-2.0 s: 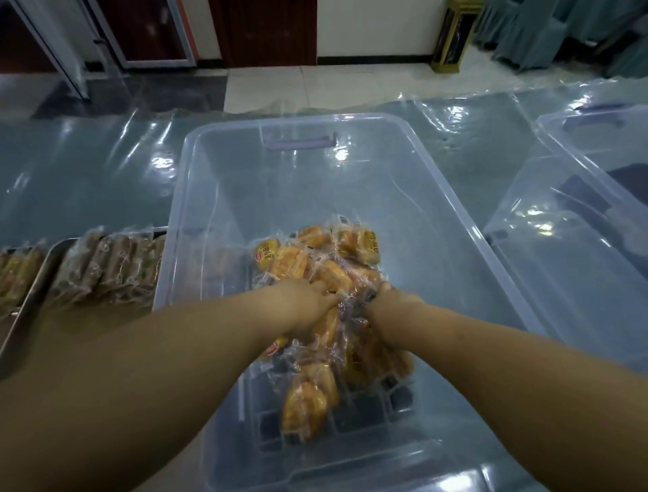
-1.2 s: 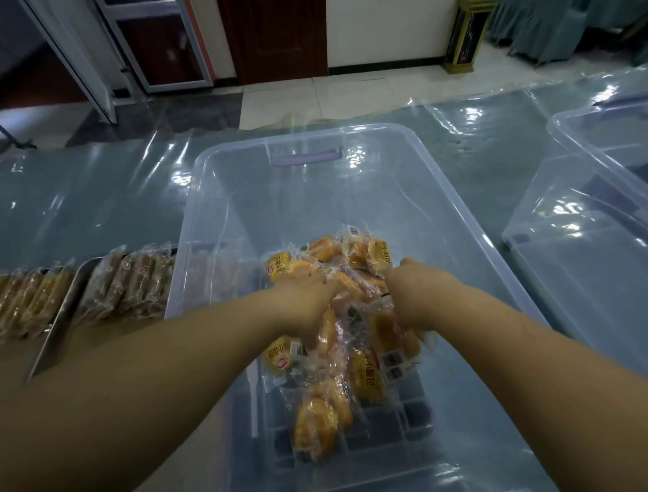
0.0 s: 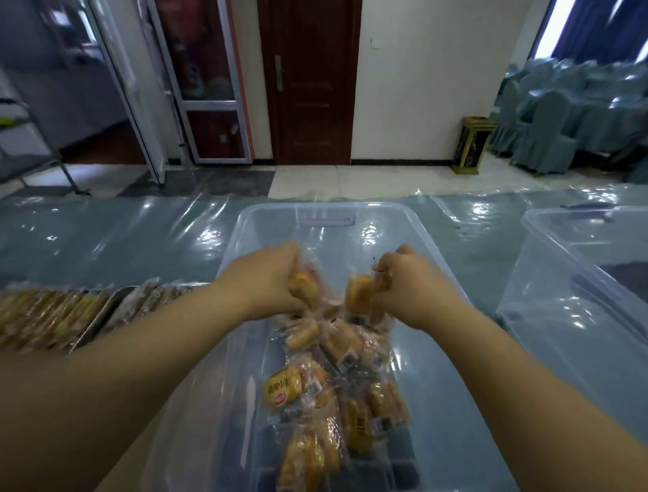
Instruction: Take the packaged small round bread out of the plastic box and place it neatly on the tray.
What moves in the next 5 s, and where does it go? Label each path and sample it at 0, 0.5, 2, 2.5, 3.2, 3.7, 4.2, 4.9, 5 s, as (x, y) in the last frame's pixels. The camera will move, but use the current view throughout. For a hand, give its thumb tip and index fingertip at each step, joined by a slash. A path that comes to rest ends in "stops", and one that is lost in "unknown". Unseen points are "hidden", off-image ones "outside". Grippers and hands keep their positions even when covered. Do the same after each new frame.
bunch of wrapped small breads: (306, 288) (115, 293) outside outside outside outside outside outside outside
bunch of wrapped small breads: (362, 294) (255, 281) outside outside outside outside outside stops
left hand: (305, 310)/(295, 268) (98, 375)/(52, 292) outside outside outside outside outside outside outside
right hand: (380, 285)/(378, 277) (258, 308)/(267, 259) outside outside outside outside outside outside outside

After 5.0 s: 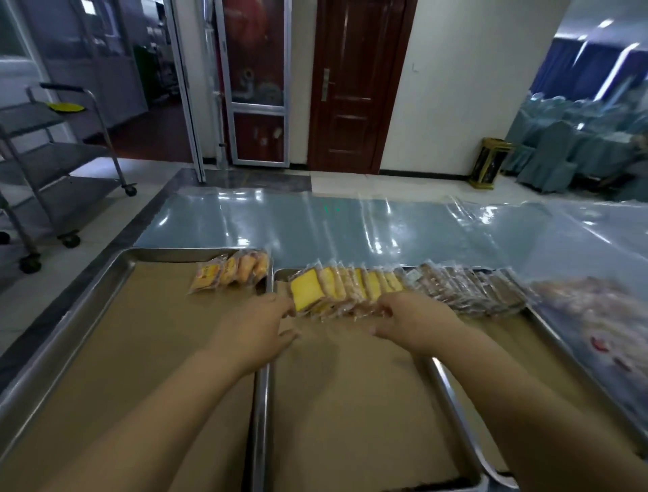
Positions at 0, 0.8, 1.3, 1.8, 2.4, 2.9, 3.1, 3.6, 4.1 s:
left hand: (303, 327)/(299, 308) (606, 343)/(584, 317) outside outside outside outside outside outside/(647, 337) outside
right hand: (366, 326)/(371, 309) outside outside outside outside outside outside outside outside

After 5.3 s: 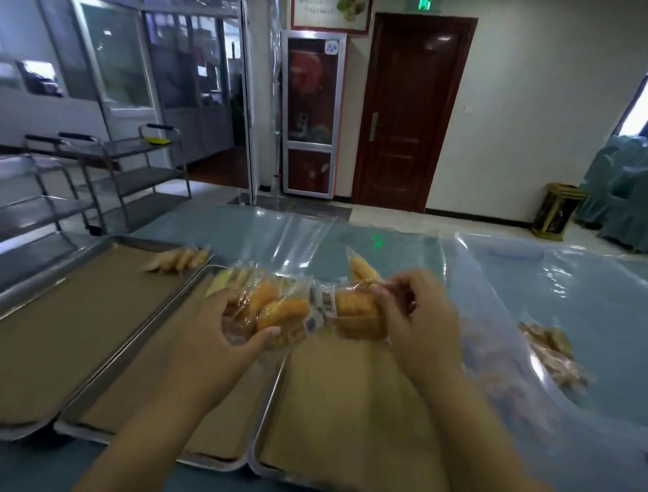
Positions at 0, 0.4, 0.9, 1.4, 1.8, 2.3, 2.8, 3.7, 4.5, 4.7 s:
bunch of wrapped small breads: (271, 309) (142, 348) (62, 316) (75, 286) (102, 256) (130, 256) (145, 254) (143, 256) (143, 256) hidden
bunch of wrapped small breads: (354, 306) (214, 349) (132, 309) (86, 289) (92, 254) (125, 246) (148, 252) (150, 255) (150, 255) hidden
left hand: (282, 334)/(261, 301) (136, 362)/(118, 345) (48, 313)/(42, 302) (62, 281)/(50, 278) (82, 255)/(85, 247) (113, 257)/(115, 236) (125, 252)/(128, 240) (96, 250)/(107, 239) (208, 359)/(228, 334) (275, 349)/(290, 325)
right hand: (374, 289)/(385, 291) (227, 328)/(232, 332) (144, 292)/(148, 293) (94, 274)/(97, 278) (97, 247)/(93, 248) (112, 256)/(116, 243) (139, 256)/(149, 248) (116, 267)/(139, 262) (284, 387)/(300, 372) (378, 376)/(385, 367)

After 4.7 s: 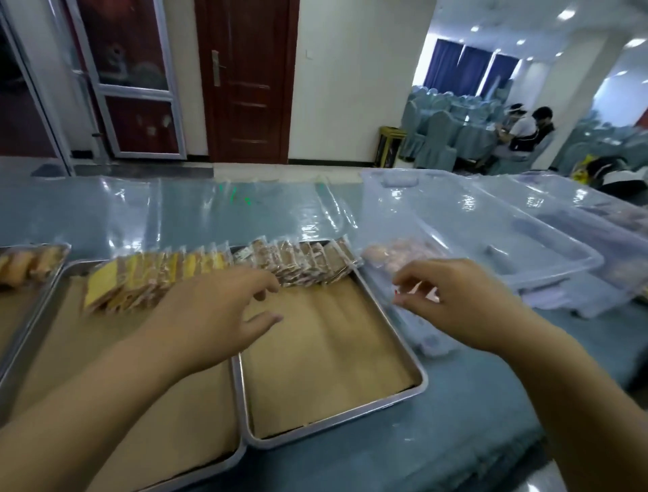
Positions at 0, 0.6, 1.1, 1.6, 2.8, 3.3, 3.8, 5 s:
bunch of wrapped small breads with yellow label: hidden hidden (416, 285) (416, 285) (427, 291) (462, 217) (439, 167) outside
bunch of wrapped small breads with barcode: hidden (429, 257) (429, 257) (431, 255) (432, 252) (461, 210) (491, 154) (86, 333)
left hand: (287, 313)/(286, 287) (448, 212)/(436, 209) (450, 245)/(455, 237) (413, 272)/(423, 272) (429, 280)/(426, 274) (458, 211)/(453, 203) (440, 161)/(429, 164) outside
right hand: (392, 299)/(392, 291) (480, 229)/(476, 226) (472, 258)/(458, 249) (450, 249)/(446, 250) (446, 243)/(442, 244) (472, 201)/(467, 198) (501, 148)/(499, 143) (94, 307)/(103, 296)

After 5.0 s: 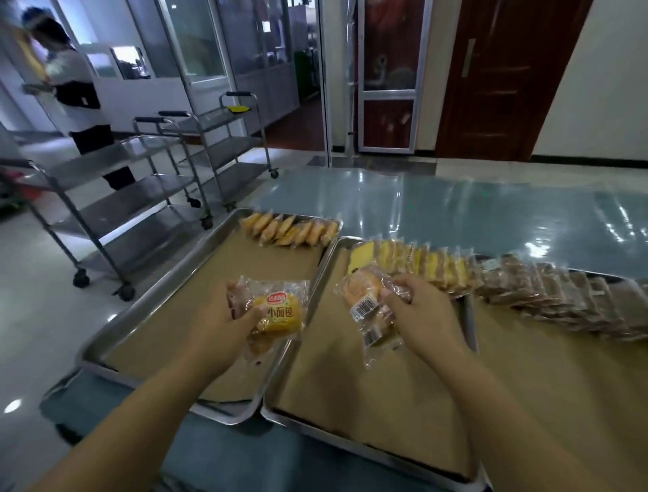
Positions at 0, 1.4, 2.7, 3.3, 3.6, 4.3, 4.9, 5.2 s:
bunch of wrapped small breads with yellow label: (271, 309) (279, 257) (284, 255) stops
bunch of wrapped small breads with barcode: (371, 304) (298, 258) (308, 257) stops
left hand: (263, 303)/(249, 287) (278, 279)/(286, 255) (299, 307)/(304, 289) (533, 423)/(534, 384) outside outside outside outside
right hand: (383, 287)/(386, 278) (296, 265)/(302, 252) (361, 339)/(369, 321) outside outside outside outside outside

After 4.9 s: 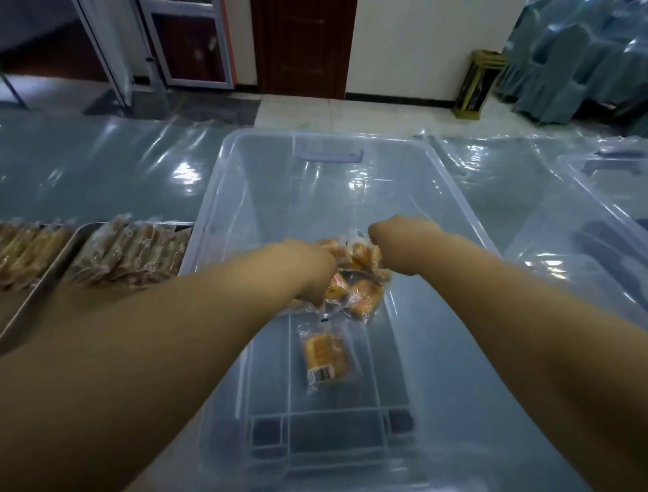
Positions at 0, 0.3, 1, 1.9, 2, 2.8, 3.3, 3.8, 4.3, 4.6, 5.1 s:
bunch of wrapped small breads: (325, 357) (325, 357) (319, 366) (304, 315) (303, 319) (310, 257) (52, 246) hidden outside outside outside
bunch of wrapped small breads with yellow label: (369, 258) (361, 250) (368, 261) (375, 264) (375, 263) (393, 263) (292, 257) outside outside outside outside
left hand: (322, 303)/(322, 283) (331, 330)/(336, 308) (308, 349)/(331, 326) (291, 308)/(312, 268) (293, 307)/(314, 269) (313, 269)/(296, 226) (109, 251)/(42, 209) unknown
right hand: (387, 253)/(379, 241) (378, 258)/(371, 240) (372, 253)/(360, 245) (378, 250)/(376, 241) (380, 247)/(376, 241) (399, 229)/(408, 236) (304, 199)/(330, 233) outside outside outside outside

